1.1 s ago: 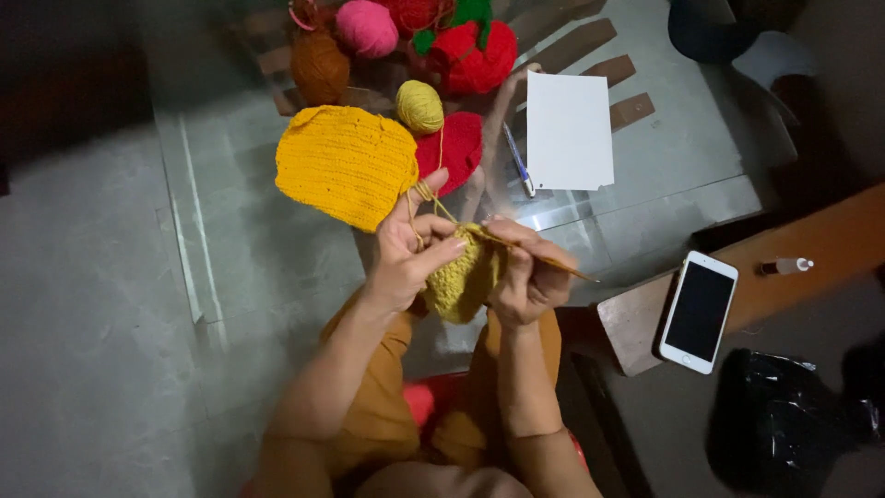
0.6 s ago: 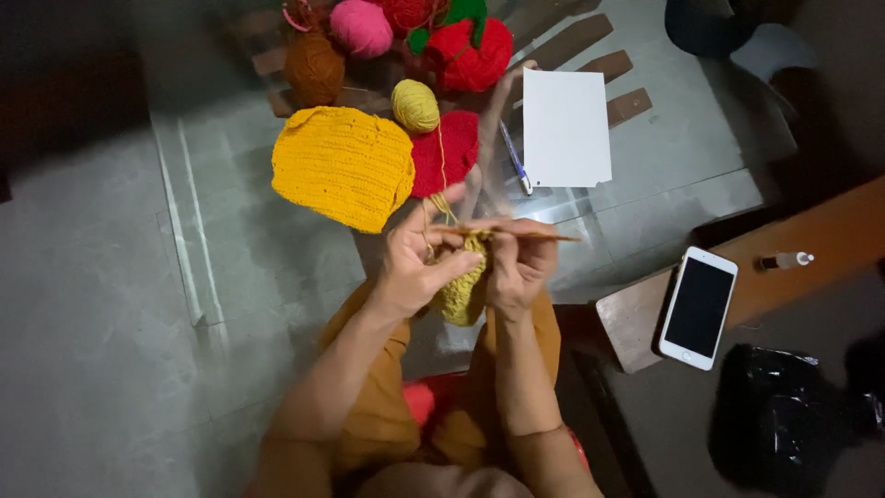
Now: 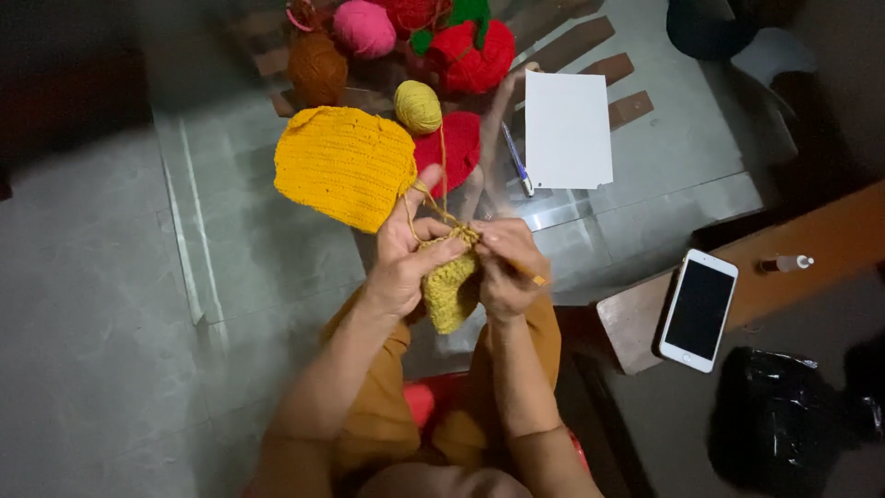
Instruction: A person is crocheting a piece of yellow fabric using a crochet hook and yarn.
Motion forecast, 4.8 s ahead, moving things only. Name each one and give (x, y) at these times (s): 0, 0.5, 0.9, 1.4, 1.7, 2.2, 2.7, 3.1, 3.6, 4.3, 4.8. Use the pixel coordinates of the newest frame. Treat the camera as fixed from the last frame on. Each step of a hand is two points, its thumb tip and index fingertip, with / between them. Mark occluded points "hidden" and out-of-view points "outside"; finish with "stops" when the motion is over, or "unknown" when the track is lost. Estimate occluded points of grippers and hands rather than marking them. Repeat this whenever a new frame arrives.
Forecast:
gold crochet hook: (506, 257) (537, 237) (542, 230) (530, 240) (502, 267) (534, 256) (523, 240) (510, 260) (536, 249) (542, 233) (530, 237)
small pale yellow crochet piece: (451, 285) (450, 277) (476, 272) (467, 272) (454, 281) (444, 296) (460, 274) (459, 284) (448, 286) (479, 271) (475, 278)
left hand: (464, 242)/(434, 175) (470, 258)/(456, 196) (450, 231)/(453, 223) (494, 251)/(418, 164) (470, 248)/(429, 167) (435, 250)/(446, 181) (475, 253)/(446, 177) (475, 247)/(452, 178) (424, 240)/(436, 201) (452, 226)/(448, 202) (487, 294)/(430, 165)
right hand: (473, 240)/(481, 236) (530, 229)/(537, 236) (547, 223)/(548, 223) (515, 233)/(527, 237) (481, 241)/(483, 247) (528, 250)/(534, 251) (506, 233)/(513, 233) (488, 244)/(500, 242) (533, 248)/(543, 246) (546, 226)/(549, 226) (536, 233)/(538, 231)

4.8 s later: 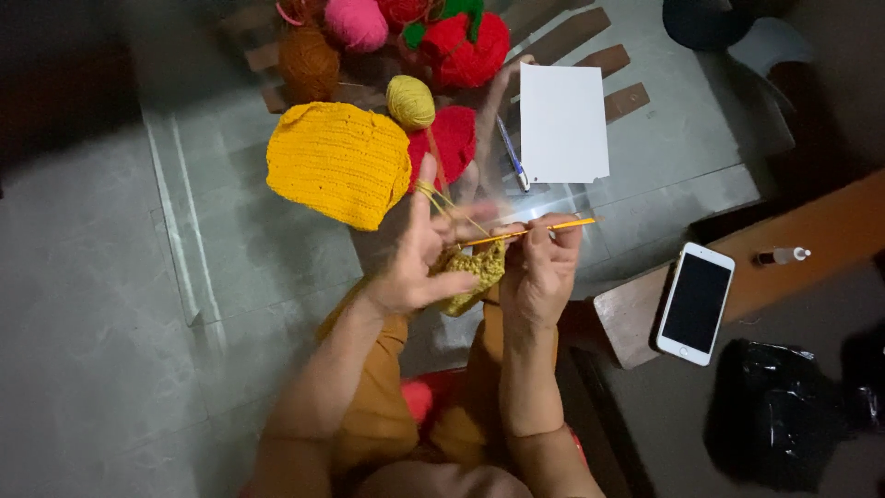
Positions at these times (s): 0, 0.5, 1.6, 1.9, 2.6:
gold crochet hook: (528, 232) (532, 227) (535, 253) (530, 229) (501, 249)
small pale yellow crochet piece: (473, 275) (470, 287) (452, 279) (445, 276) (446, 269)
left hand: (485, 291)/(426, 161) (495, 270)/(460, 179) (458, 242)/(432, 171) (472, 252)/(454, 185) (461, 234)/(403, 164)
right hand: (534, 229)/(536, 227) (556, 222)/(548, 220) (519, 246)/(525, 244) (526, 224)/(527, 229) (474, 233)/(475, 227)

